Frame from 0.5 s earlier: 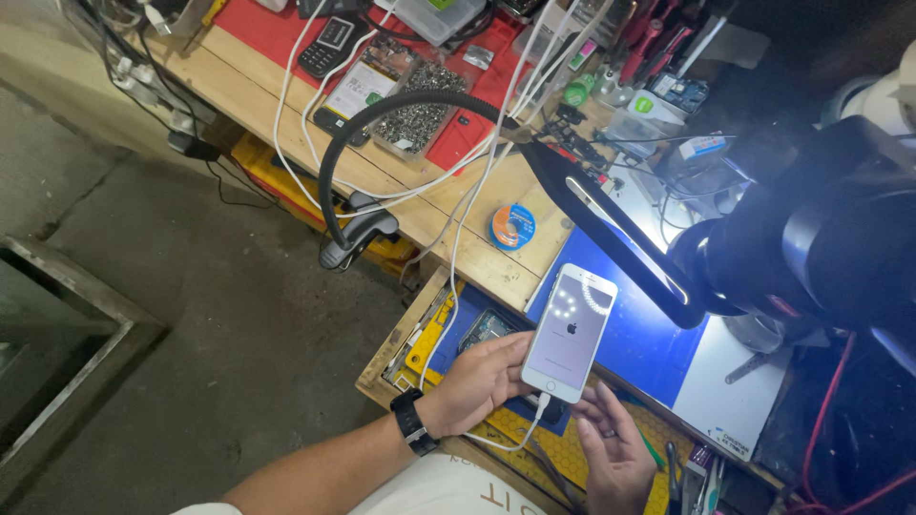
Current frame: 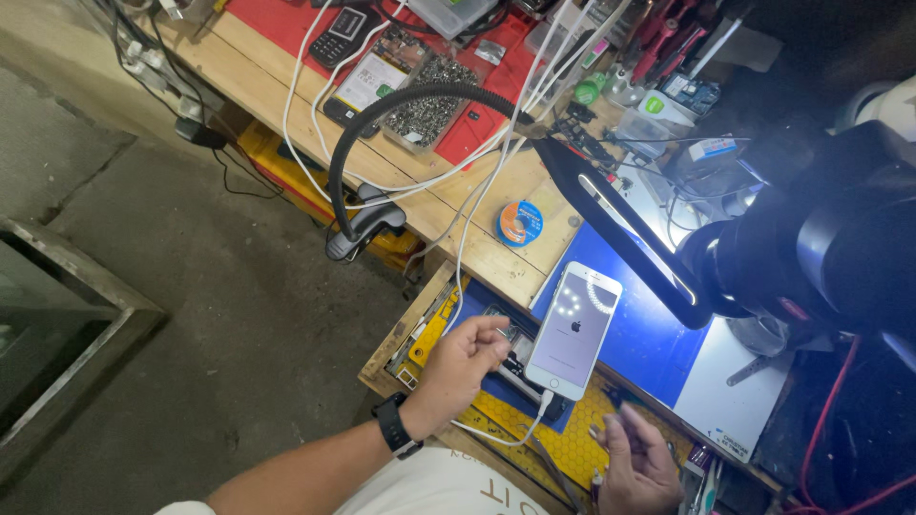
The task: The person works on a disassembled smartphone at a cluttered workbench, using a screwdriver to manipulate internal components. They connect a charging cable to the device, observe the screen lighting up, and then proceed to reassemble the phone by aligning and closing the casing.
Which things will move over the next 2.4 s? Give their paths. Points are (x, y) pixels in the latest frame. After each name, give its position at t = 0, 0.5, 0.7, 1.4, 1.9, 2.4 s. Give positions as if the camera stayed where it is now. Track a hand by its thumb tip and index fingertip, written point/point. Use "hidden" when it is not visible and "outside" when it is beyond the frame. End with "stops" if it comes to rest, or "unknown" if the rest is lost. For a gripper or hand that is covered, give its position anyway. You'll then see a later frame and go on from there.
left hand: (503, 343)/(509, 329) outside/(588, 495) outside (552, 478)/(576, 429) (446, 365)/(444, 366) (439, 369)/(439, 365)
right hand: (612, 429)/(621, 414) (520, 433)/(514, 425) (509, 440)/(504, 432) (617, 412)/(616, 405) (639, 431)/(643, 426) (606, 460)/(613, 453)

